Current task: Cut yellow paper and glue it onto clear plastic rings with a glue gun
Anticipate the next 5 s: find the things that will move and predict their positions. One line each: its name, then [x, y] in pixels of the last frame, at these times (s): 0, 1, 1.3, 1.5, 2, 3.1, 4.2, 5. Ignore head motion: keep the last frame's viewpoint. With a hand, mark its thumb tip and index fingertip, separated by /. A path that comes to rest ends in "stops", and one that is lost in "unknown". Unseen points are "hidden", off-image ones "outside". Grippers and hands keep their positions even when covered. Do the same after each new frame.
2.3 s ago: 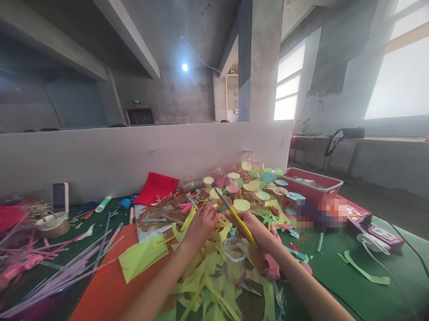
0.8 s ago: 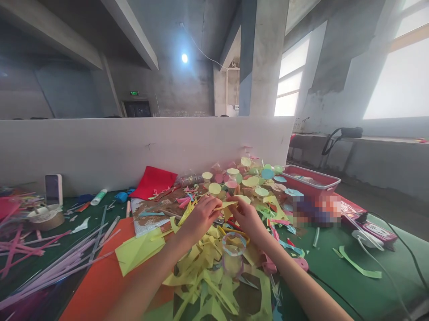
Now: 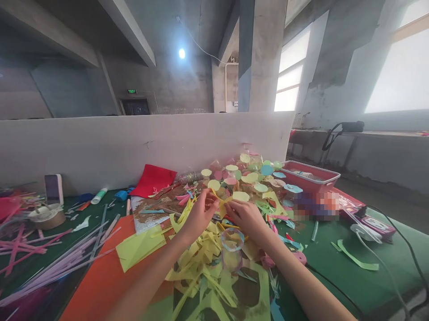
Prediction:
yellow paper square: [221, 203] [208, 205] [207, 204] [208, 205] [207, 206] [214, 223] hidden hidden
pink glue gun: [271, 259] [271, 259] [271, 259] [271, 259] [271, 259] [288, 224] [284, 236] [285, 238]
left hand: [220, 200]/[217, 193] [209, 197]/[212, 195] [207, 198]/[209, 197] [208, 199]/[210, 198] [208, 198]/[209, 198] [213, 210]/[216, 207] [236, 255]/[232, 235] [235, 254]/[231, 235]
right hand: [227, 205]/[232, 218] [235, 193]/[235, 207] [250, 211]/[247, 206] [270, 231]/[263, 214] [292, 262]/[281, 270] [281, 236]/[282, 239] [277, 250]/[297, 268] [279, 252]/[302, 273]

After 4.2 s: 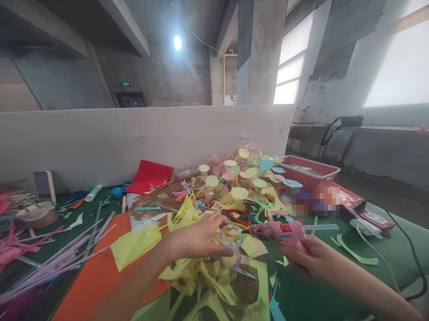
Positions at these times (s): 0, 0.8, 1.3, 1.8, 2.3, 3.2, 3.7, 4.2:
pink glue gun: [285, 234] [286, 236] [285, 227] [276, 227] [273, 229] [271, 229] [260, 234] [259, 235]
left hand: [234, 254]/[230, 233] [233, 253]/[229, 233] [233, 255]/[232, 227] [229, 250]/[220, 236] [225, 251]/[215, 237] [219, 249]/[209, 235] [207, 233]/[200, 229] [208, 230]/[200, 229]
right hand: [276, 247]/[297, 265] [278, 249]/[302, 270] [277, 240]/[291, 260] [266, 240]/[281, 259] [264, 241]/[284, 263] [262, 243]/[281, 263] [255, 246]/[276, 264] [254, 247]/[276, 267]

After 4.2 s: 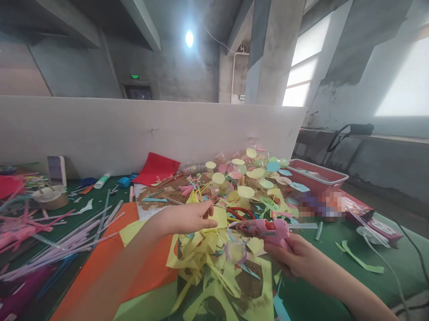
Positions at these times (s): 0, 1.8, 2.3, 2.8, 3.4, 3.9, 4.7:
yellow paper square: [219, 217] [219, 218] [218, 218] [216, 219] [223, 190] [246, 210] [239, 227]
pink glue gun: [271, 231] [293, 246] [296, 245] [296, 233] [287, 244] stops
left hand: [217, 224]/[208, 222] [215, 222]/[207, 220] [213, 220]/[206, 219] [213, 213]/[211, 211] [215, 182]/[211, 186] [233, 197]/[224, 205] [227, 216]/[214, 223]
right hand: [261, 243]/[283, 264] [284, 262]/[302, 273] [289, 262]/[306, 280] [299, 240]/[292, 231] [287, 222]/[287, 228] [261, 212]/[275, 229] [254, 221]/[269, 241]

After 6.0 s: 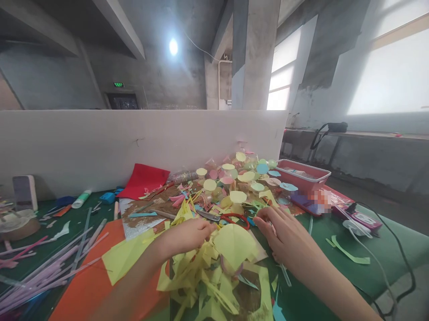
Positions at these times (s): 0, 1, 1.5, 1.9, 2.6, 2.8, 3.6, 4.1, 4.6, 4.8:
yellow paper square: hidden [219, 245] [219, 246] [219, 246] [220, 245] [220, 246] [235, 237] [235, 237] [235, 243] [236, 244]
right hand: [255, 219]/[258, 226] [216, 264]/[216, 222] [214, 271]/[216, 227] [218, 269]/[216, 228] [216, 268]/[216, 228] [215, 271]/[215, 231] [215, 273]/[217, 234] [219, 272]/[217, 234] [307, 240]/[277, 234] [298, 238]/[274, 236]

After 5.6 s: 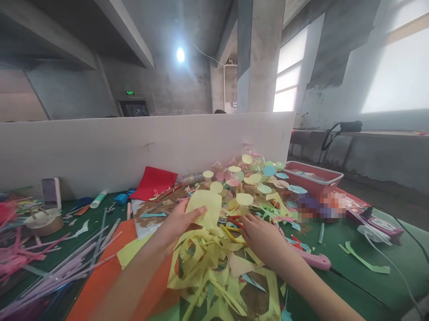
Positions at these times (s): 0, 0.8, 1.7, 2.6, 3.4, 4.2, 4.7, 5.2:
yellow-handled scissors: [231, 224] [229, 219] [226, 225] [223, 230] [221, 228] [223, 226] stops
yellow paper square: [204, 209] [187, 208] [183, 208] [186, 210] [188, 210] stops
left hand: [208, 205]/[204, 199] [192, 208]/[188, 203] [186, 208]/[182, 201] [188, 210]/[184, 203] [192, 211]/[187, 203] stops
right hand: [245, 229]/[240, 230] [239, 229]/[235, 223] [214, 227]/[225, 231] [210, 235]/[222, 238] [209, 233]/[221, 238] [209, 232]/[223, 237] stops

